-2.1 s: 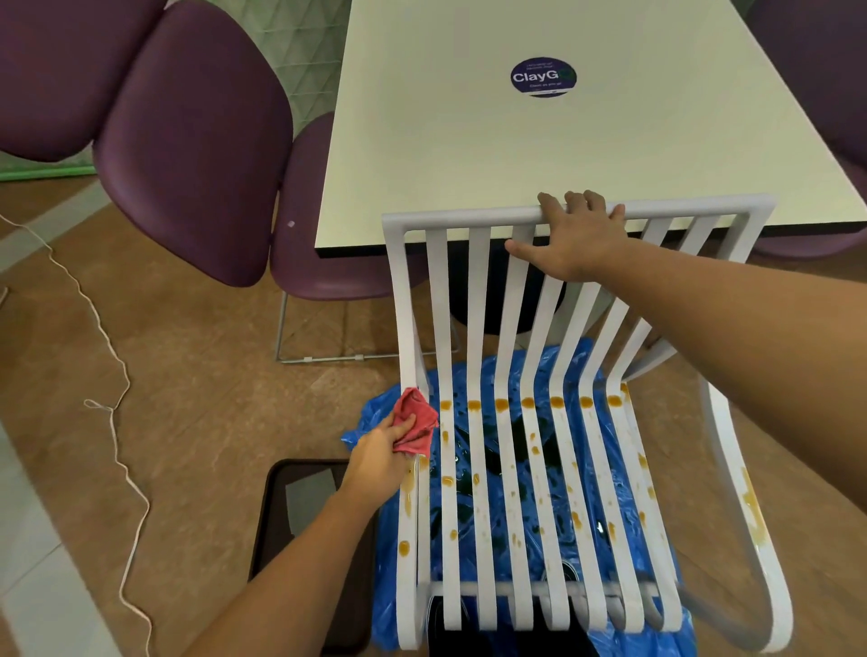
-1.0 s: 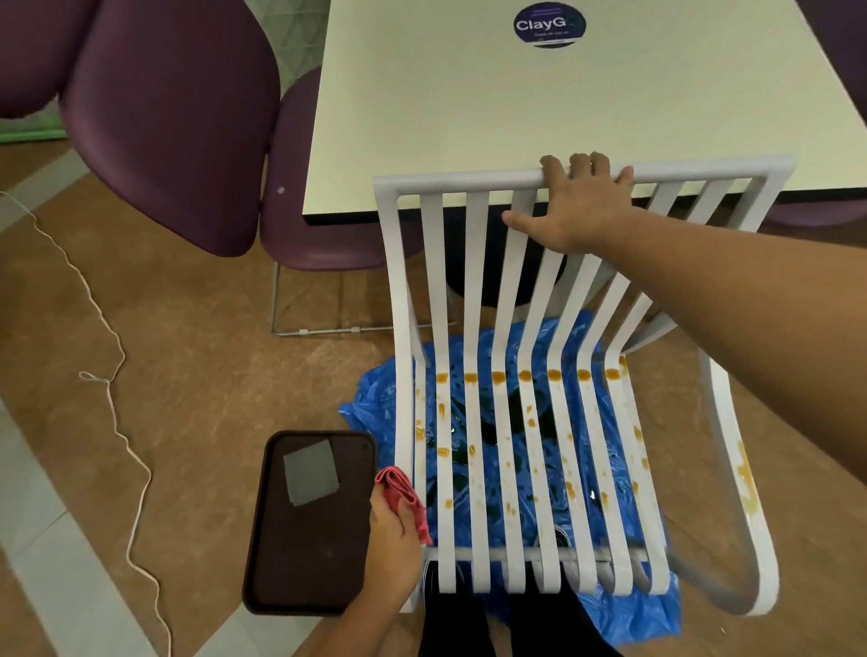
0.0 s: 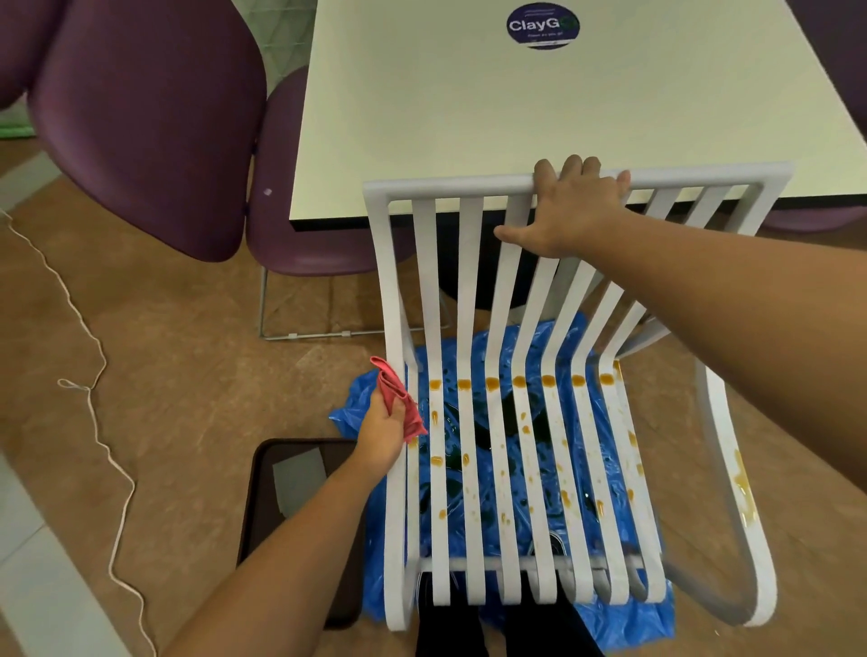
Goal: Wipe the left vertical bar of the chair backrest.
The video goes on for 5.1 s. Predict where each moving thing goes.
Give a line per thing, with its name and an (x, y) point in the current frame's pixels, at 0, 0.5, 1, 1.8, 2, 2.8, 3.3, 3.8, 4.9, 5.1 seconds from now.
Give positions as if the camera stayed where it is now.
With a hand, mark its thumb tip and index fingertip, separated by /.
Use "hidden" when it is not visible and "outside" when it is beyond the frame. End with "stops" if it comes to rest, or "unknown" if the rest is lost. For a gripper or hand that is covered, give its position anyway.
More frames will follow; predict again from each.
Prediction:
red cleaning cloth: (398, 397) (396, 531) (401, 411) (401, 470) (396, 539) (400, 414) (391, 323) (395, 491) (415, 459) (444, 443)
left hand: (399, 397)/(393, 385) (396, 532)/(395, 517) (397, 405)/(402, 413) (396, 455)/(408, 465) (391, 520)/(387, 510) (393, 401)/(403, 422) (394, 319)/(395, 319) (395, 487)/(398, 493) (416, 441)/(419, 420) (457, 426)/(451, 408)
right hand: (497, 230)/(545, 178) (497, 233)/(545, 176) (500, 236)/(546, 177) (505, 241)/(546, 175) (506, 241)/(546, 174) (508, 241)/(547, 174) (508, 241)/(549, 173) (508, 241)/(550, 176) (500, 327)/(509, 288) (455, 426)/(454, 413)

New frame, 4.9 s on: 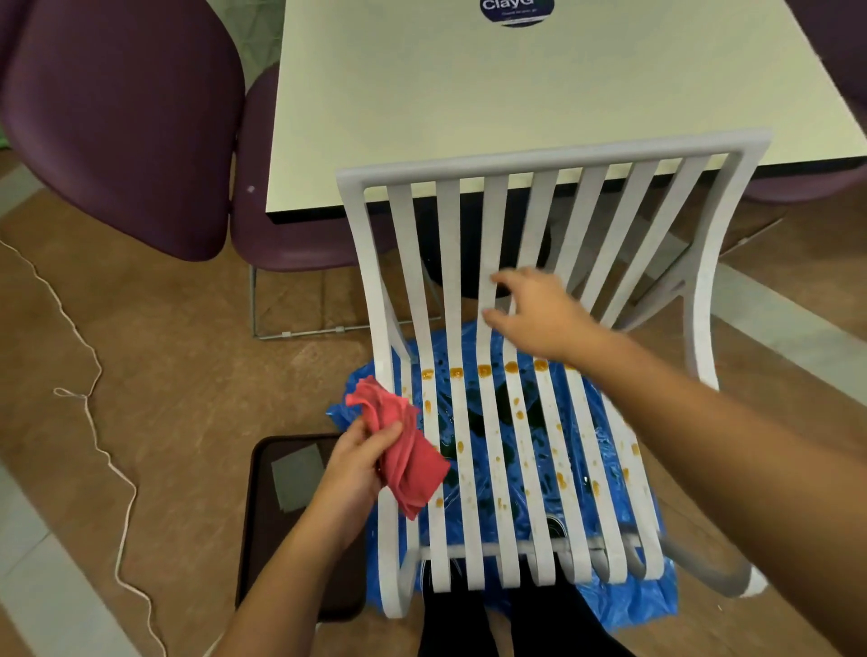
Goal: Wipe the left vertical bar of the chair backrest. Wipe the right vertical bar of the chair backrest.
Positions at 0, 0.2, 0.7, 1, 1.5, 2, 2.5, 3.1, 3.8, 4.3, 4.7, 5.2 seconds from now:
red cleaning cloth: (401, 446) (428, 428) (489, 426) (513, 423) (566, 458) (631, 424) (769, 305) (692, 356) (697, 392) (708, 425) (730, 484) (685, 343)
left hand: (400, 428)/(404, 407) (441, 410)/(435, 394) (497, 422)/(504, 412) (510, 416)/(500, 406) (530, 407)/(558, 427) (615, 372)/(602, 372) (626, 211)/(608, 222) (645, 136)/(600, 136) (662, 152)/(591, 170) (657, 150)/(583, 165) (661, 148)/(585, 166) (658, 148)/(592, 165)
right hand: (481, 310)/(490, 270) (437, 410)/(439, 398) (508, 436)/(498, 429) (553, 416)/(537, 401) (599, 412)/(566, 405) (645, 413)/(627, 410) (756, 309)/(743, 307) (702, 371)/(718, 355) (697, 372)/(692, 397) (697, 418)/(700, 414) (727, 459)/(716, 469) (674, 323)/(680, 331)

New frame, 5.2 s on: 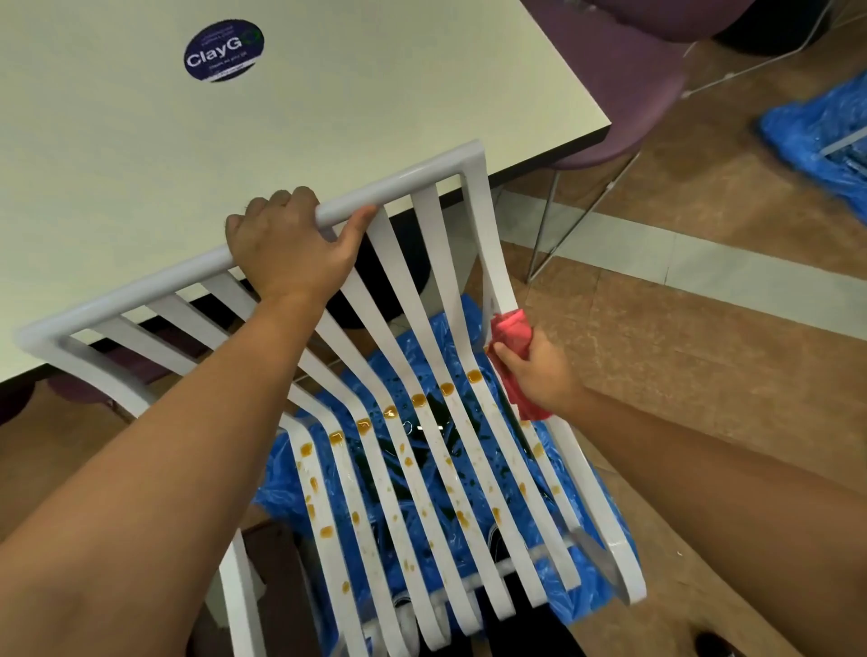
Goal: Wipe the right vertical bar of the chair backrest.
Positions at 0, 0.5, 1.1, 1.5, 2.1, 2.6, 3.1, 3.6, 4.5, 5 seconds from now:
red cleaning cloth: (516, 358) (586, 512) (562, 457) (529, 384) (580, 494) (526, 382) (606, 547) (542, 416) (592, 522) (605, 584)
left hand: (364, 201)/(313, 233) (370, 206)/(313, 229) (361, 215)/(305, 222) (378, 259)/(306, 223) (385, 257)/(309, 220) (388, 258)/(314, 214) (388, 262)/(313, 214) (388, 260)/(314, 212) (388, 386)/(370, 370) (384, 623)/(389, 609)
right hand: (496, 342)/(512, 344) (572, 502)/(580, 494) (552, 431)/(551, 442) (517, 356)/(516, 369) (570, 469)/(569, 474) (519, 365)/(526, 370) (602, 552)/(603, 530) (530, 409)/(545, 411) (586, 530)/(594, 510) (614, 545)/(599, 543)

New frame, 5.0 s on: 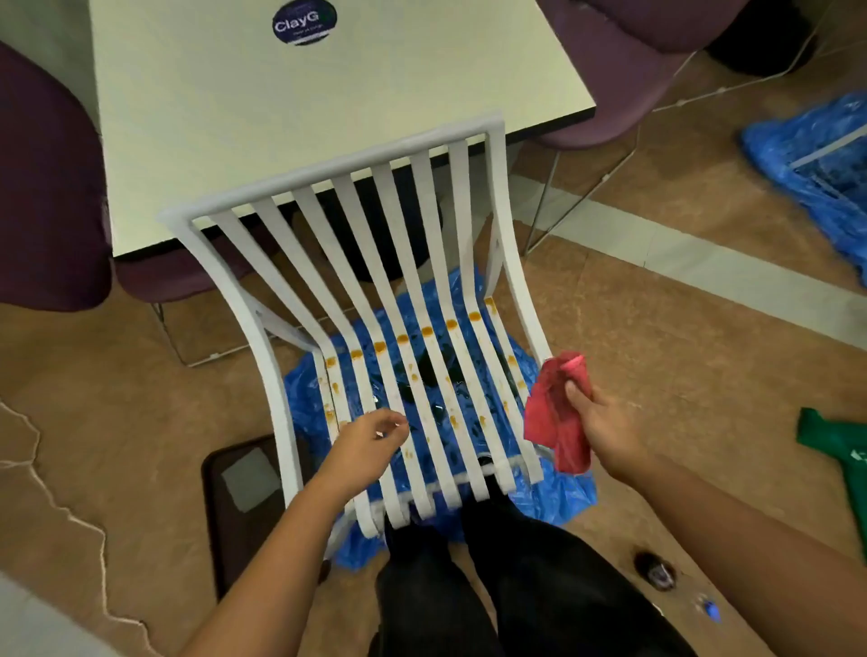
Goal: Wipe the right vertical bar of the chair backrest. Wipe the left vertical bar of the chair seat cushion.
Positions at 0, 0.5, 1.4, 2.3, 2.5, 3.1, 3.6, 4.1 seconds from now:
red cleaning cloth: (558, 412) (421, 540) (416, 492) (413, 447) (418, 463) (577, 360) (539, 391) (529, 367)
left hand: (407, 423)/(410, 422) (389, 515)/(407, 526) (399, 482)/(405, 475) (394, 443)/(392, 428) (404, 456)/(401, 439) (417, 460)/(421, 450) (408, 469)/(415, 461) (424, 488)/(432, 482)
right hand: (567, 385)/(557, 387) (388, 549)/(399, 517) (432, 489)/(420, 472) (423, 434)/(418, 420) (431, 445)/(417, 442) (568, 366)/(579, 338) (540, 415)/(546, 378) (541, 391)/(537, 351)

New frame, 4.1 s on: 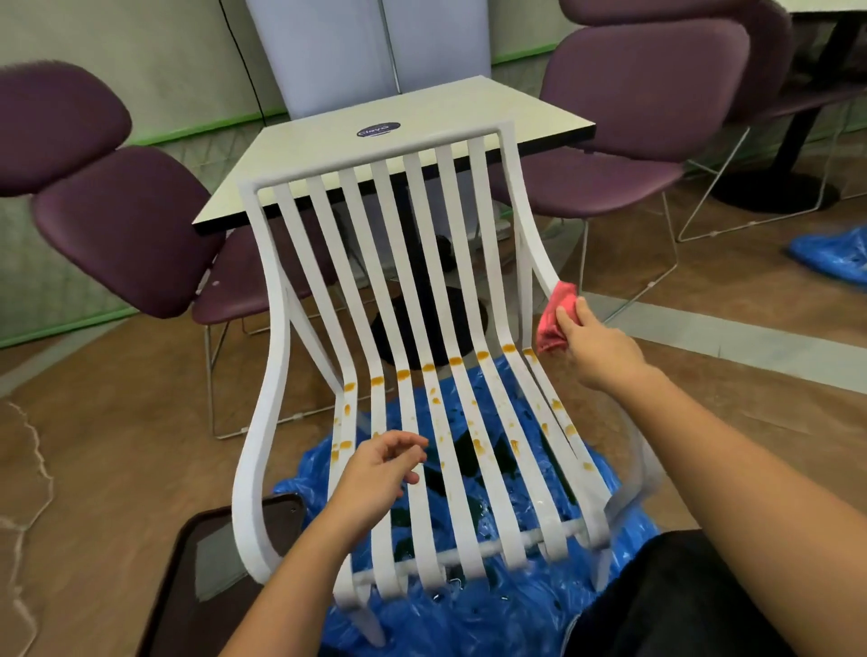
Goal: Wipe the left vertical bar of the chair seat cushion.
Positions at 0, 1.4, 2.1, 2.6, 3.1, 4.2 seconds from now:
red cleaning cloth: (557, 318) (343, 513) (321, 502) (315, 507) (310, 511) (336, 522)
left hand: (417, 446)/(430, 442) (347, 485)/(375, 483) (270, 466)/(320, 459) unknown
right hand: (577, 351)/(564, 298) (342, 491)/(318, 489) (403, 465)/(402, 450) (406, 532)/(425, 496) (403, 507)/(420, 481) (405, 503)/(417, 484)

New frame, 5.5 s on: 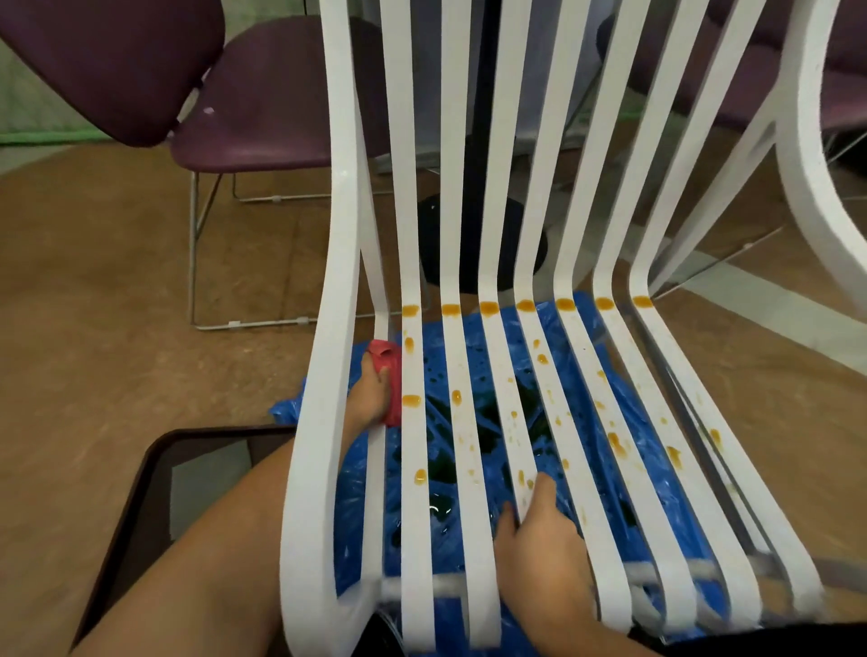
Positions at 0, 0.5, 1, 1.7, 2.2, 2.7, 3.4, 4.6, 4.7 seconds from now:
red cleaning cloth: (387, 378) (373, 493) (373, 514) (375, 459) (382, 360) (383, 327) (383, 366) (378, 468) (381, 441)
left hand: (390, 358)/(370, 351) (377, 475)/(374, 481) (381, 550)/(386, 526) (389, 448)/(372, 451) (386, 360)/(367, 363) (403, 334)/(366, 319) (384, 352)/(371, 364) (391, 485)/(374, 424) (395, 453)/(376, 397)
right hand: (509, 496)/(535, 470) (511, 502)/(530, 478) (516, 508)/(534, 472) (513, 505)/(536, 463) (511, 485)/(538, 450) (509, 493)/(536, 456) (512, 508)/(531, 471) stops

